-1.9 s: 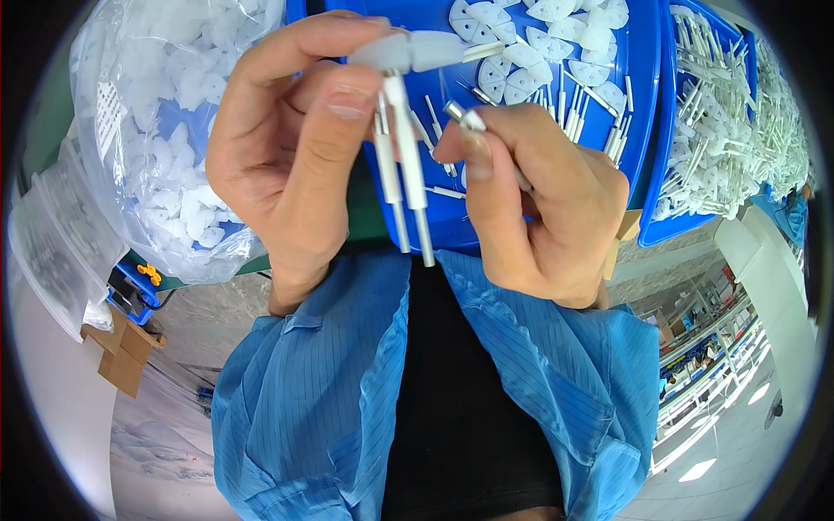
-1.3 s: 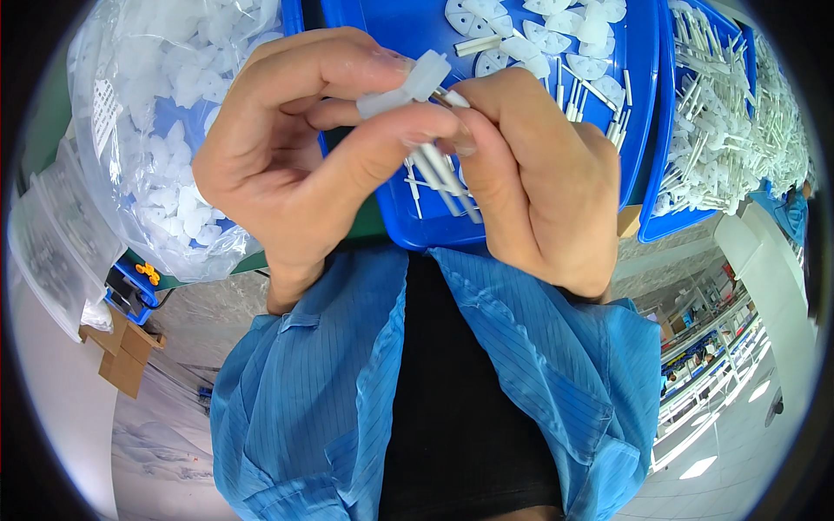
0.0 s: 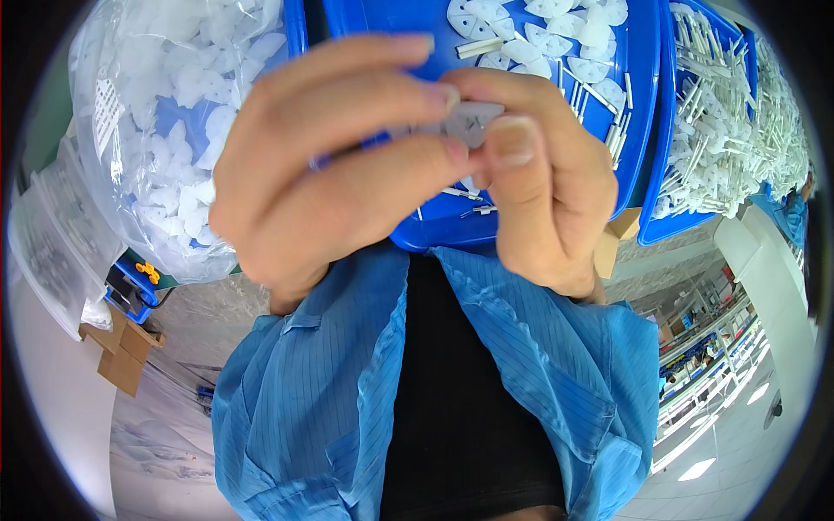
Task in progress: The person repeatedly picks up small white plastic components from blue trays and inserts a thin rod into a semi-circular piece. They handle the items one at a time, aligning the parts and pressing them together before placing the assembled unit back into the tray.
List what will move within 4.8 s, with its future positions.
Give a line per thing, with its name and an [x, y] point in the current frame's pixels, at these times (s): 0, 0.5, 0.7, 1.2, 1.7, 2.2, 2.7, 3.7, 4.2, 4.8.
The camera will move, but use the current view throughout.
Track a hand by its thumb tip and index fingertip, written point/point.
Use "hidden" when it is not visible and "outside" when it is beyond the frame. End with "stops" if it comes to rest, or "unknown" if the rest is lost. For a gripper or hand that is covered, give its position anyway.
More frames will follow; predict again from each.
white semicircular plastic piece: hidden [469, 175] [469, 175] [489, 151] [473, 97] [410, 63] [415, 59] [405, 45] [418, 74] [432, 164]
thin white rod with metal tip: hidden hidden hidden hidden [555, 137] [515, 157] [513, 136] [470, 148] [472, 106] [465, 193]
left hand: [449, 159]/[426, 116] [391, 157]/[352, 71] [472, 155]/[476, 108] [453, 151]/[473, 132] [442, 108]/[449, 36] [396, 105]/[395, 32] [375, 96]/[370, 44] [316, 80]/[318, 37] [381, 116]/[356, 70] [438, 230]/[371, 163]
right hand: [523, 129]/[457, 110] [799, 224]/[780, 201] [795, 225]/[783, 197] [506, 136]/[508, 120] [487, 136]/[509, 73] [468, 160]/[445, 121] [468, 116]/[476, 98] [435, 128]/[444, 114] [451, 133]/[452, 107] [410, 215]/[442, 169]

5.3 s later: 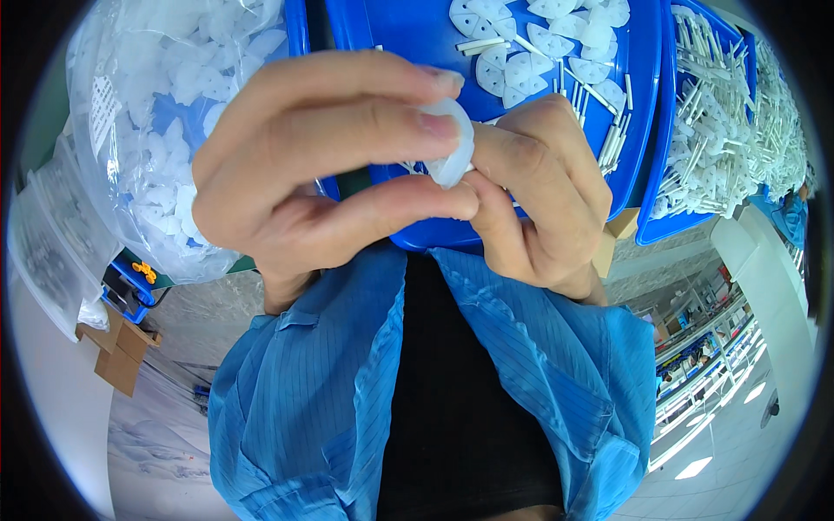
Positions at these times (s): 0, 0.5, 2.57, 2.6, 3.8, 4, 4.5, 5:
white semicircular plastic piece: [452, 143] [463, 120] [432, 101] [435, 104] [441, 78] [387, 39] [376, 42] [385, 54]
thin white rod with metal tip: hidden hidden [423, 181] [424, 184] [439, 150] [394, 162] [371, 177] [378, 172]
thin white rod with metal tip: hidden hidden [470, 117] [471, 120] [458, 142] [417, 148] [393, 171] [398, 161]
thin white rod with metal tip: hidden hidden hidden hidden hidden hidden [428, 189] [484, 126]
left hand: [445, 214]/[422, 123] [448, 165]/[427, 167] [427, 168]/[379, 86] [424, 182]/[377, 92] [424, 119]/[380, 70] [285, 82]/[293, 21] [234, 110]/[268, 40] [295, 90]/[331, 23]
right hand: [458, 173]/[455, 137] [486, 125]/[438, 125] [463, 142]/[439, 126] [465, 148]/[436, 132] [476, 74]/[474, 90] [470, 99]/[447, 65] [476, 202]/[457, 190] [470, 145]/[465, 96]

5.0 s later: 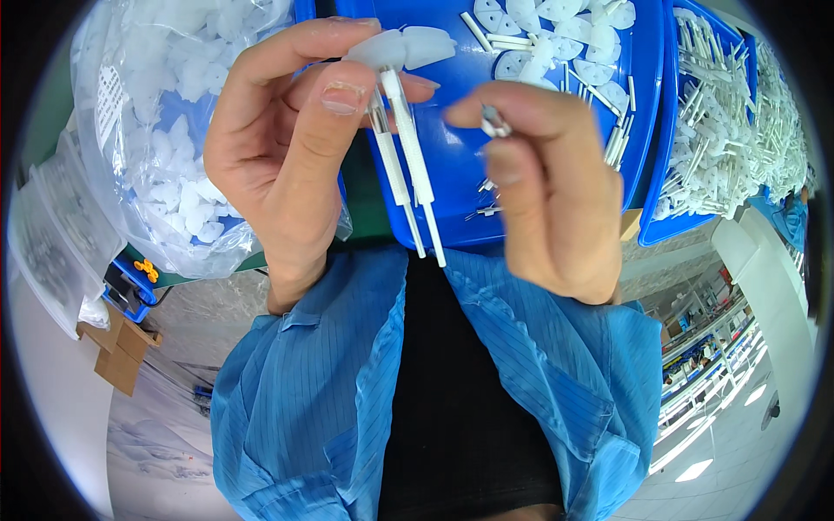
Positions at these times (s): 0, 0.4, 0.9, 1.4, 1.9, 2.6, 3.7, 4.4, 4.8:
white semicircular plastic piece: [401, 48] [405, 46] [427, 61] [415, 113] [448, 161] hidden hidden hidden hidden
thin white rod with metal tip: [392, 167] [394, 167] [417, 161] hidden hidden hidden hidden hidden hidden
thin white rod with metal tip: [413, 156] [415, 154] [436, 155] [428, 197] hidden hidden hidden hidden hidden
thin white rod with metal tip: [495, 125] [474, 103] [479, 97] [462, 124] hidden hidden hidden hidden hidden
white semicircular plastic piece: hidden hidden hidden hidden hidden hidden [476, 67] [434, 55] [444, 50]
thin white rod with metal tip: hidden hidden hidden hidden hidden hidden [559, 131] [482, 115] [511, 136]
left hand: [312, 79]/[346, 17] [324, 89]/[346, 37] [349, 105]/[356, 42] [418, 188]/[368, 91] [467, 222]/[431, 108] [533, 128]/[531, 77] [438, 92]/[426, 38] [367, 74]/[392, 18] [400, 88]/[386, 22]
right hand: [480, 144]/[477, 94] [475, 118]/[451, 83] [468, 119]/[454, 82] [432, 161]/[436, 118] [457, 182]/[468, 110] [798, 230]/[771, 194] [509, 139]/[525, 53] [458, 120]/[449, 72] [480, 119]/[477, 100]

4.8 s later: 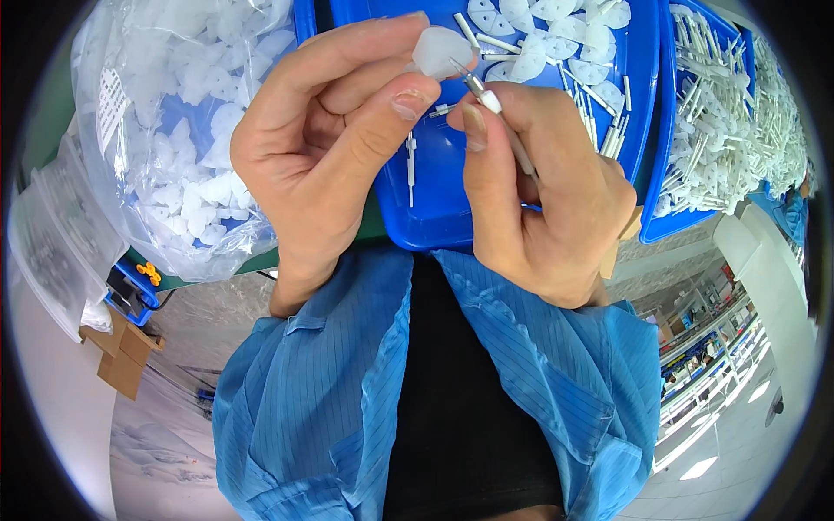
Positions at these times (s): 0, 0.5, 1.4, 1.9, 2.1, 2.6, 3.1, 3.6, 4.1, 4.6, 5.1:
white semicircular plastic piece: [442, 53] [437, 72] [472, 155] [437, 99] [436, 110] [356, 84] [396, 45] [399, 42] [407, 47] [423, 58] [439, 61]
thin white rod with metal tip: [509, 135] [479, 106] [502, 188] [451, 184] [432, 183] [386, 182] [423, 154] [419, 149] [415, 156] [416, 160] [460, 137]
thin white rod with metal tip: hidden hidden hidden hidden hidden [456, 103] [454, 90] [471, 142] [481, 144] [507, 154] [521, 133]
left hand: [400, 91]/[385, 27] [425, 142]/[379, 75] [448, 249]/[411, 131] [452, 139]/[406, 108] [417, 135]/[433, 151] [241, 148]/[229, 42] [258, 86]/[294, 40] [268, 89]/[315, 38] [278, 87]/[324, 33] [323, 72]/[351, 33] [387, 94]/[360, 54]
right hand: [478, 119]/[475, 101] [464, 131]/[458, 114] [445, 220]/[449, 164] [464, 144]/[438, 113] [472, 108]/[443, 107] [463, 104]/[470, 87] [441, 109]/[449, 89] [439, 122]/[448, 108] [444, 122]/[447, 109] [470, 132]/[460, 154] [482, 110]/[474, 109]

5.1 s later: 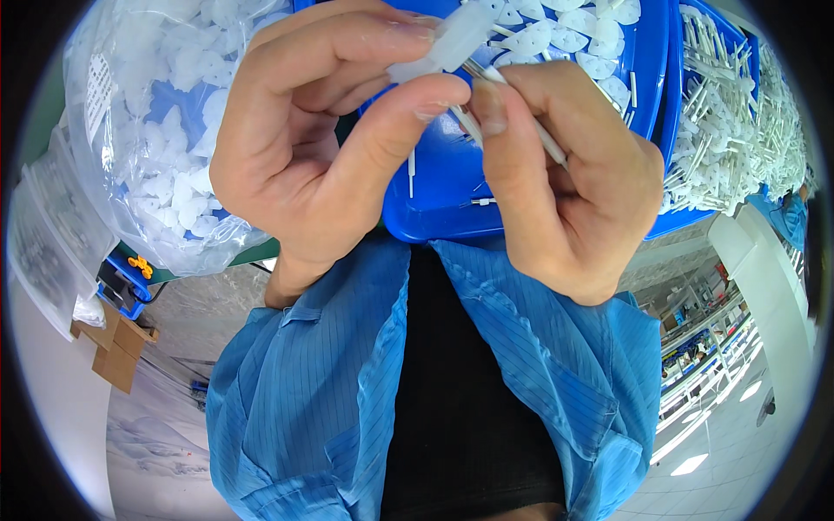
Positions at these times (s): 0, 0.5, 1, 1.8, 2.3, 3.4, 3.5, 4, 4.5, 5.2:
white semicircular plastic piece: [447, 44] [448, 51] [455, 72] [482, 80] [492, 106] [419, 21] [419, 25] [444, 50] [430, 91] [467, 124]
thin white rod with metal tip: [468, 125] [460, 156] [450, 176] [470, 197] hidden [403, 142] [398, 150] [418, 159] [409, 177] hidden
thin white rod with metal tip: [532, 124] [526, 125] [485, 97] [502, 112] hidden [433, 126] [428, 135] [449, 149] [429, 181] hidden
thin white rod with metal tip: hidden hidden hidden hidden hidden [530, 90] [504, 102] [515, 128] [471, 103] hidden
left hand: [390, 77]/[361, 33] [388, 91]/[348, 30] [374, 146]/[319, 59] [446, 214]/[398, 108] [470, 169]/[462, 103] [316, 43]/[337, 1] [322, 51]/[335, 10] [377, 69]/[388, 11] [393, 119]/[358, 58] [460, 193]/[458, 116]
right hand: [491, 98]/[482, 97] [487, 101]/[475, 90] [504, 124]/[431, 113] [450, 148]/[460, 103] [483, 171]/[487, 104] [516, 112]/[512, 80] [498, 110]/[488, 77] [484, 123]/[480, 112] [461, 134]/[444, 121] [467, 156]/[477, 103]

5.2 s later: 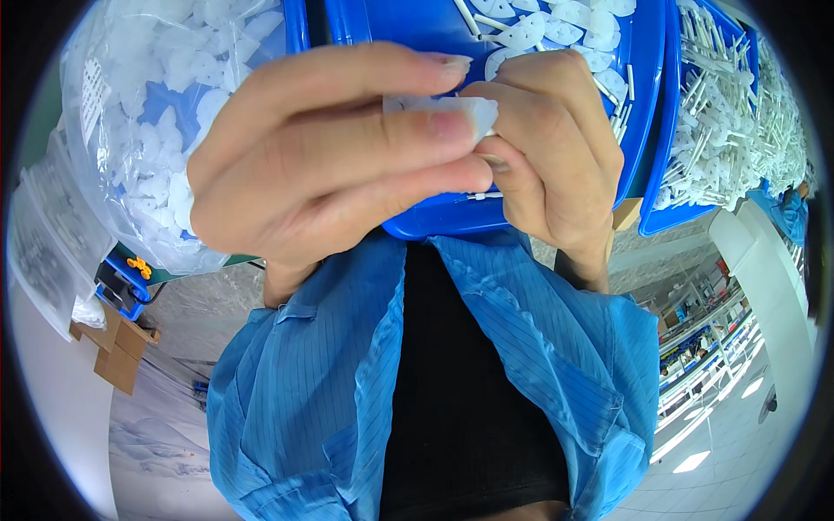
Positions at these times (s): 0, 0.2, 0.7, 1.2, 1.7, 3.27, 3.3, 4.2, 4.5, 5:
white semicircular plastic piece: [459, 116] [469, 117] [461, 121] [439, 96] [454, 97] [385, 55] [396, 57] [775, 206] hidden hidden
thin white rod with metal tip: [495, 125] [495, 125] [495, 125] [495, 125] [495, 125] [495, 125] [495, 125] [495, 125] [495, 125] [573, 116]
left hand: [454, 186]/[447, 105] [471, 192]/[450, 87] [457, 172]/[420, 91] [457, 138]/[442, 126] [440, 148]/[398, 92] [322, 80]/[313, 23] [322, 82]/[318, 19] [401, 167]/outside [381, 58]/[388, 1] [363, 51]/outside
right hand: [459, 148]/[468, 95] [472, 144]/[476, 89] [484, 128]/[473, 83] [513, 103]/[438, 59] [522, 79]/[447, 63] [429, 136]/[435, 108] [429, 135]/[433, 108] [793, 201]/[780, 178] [785, 192]/[782, 187] [531, 118]/[542, 88]

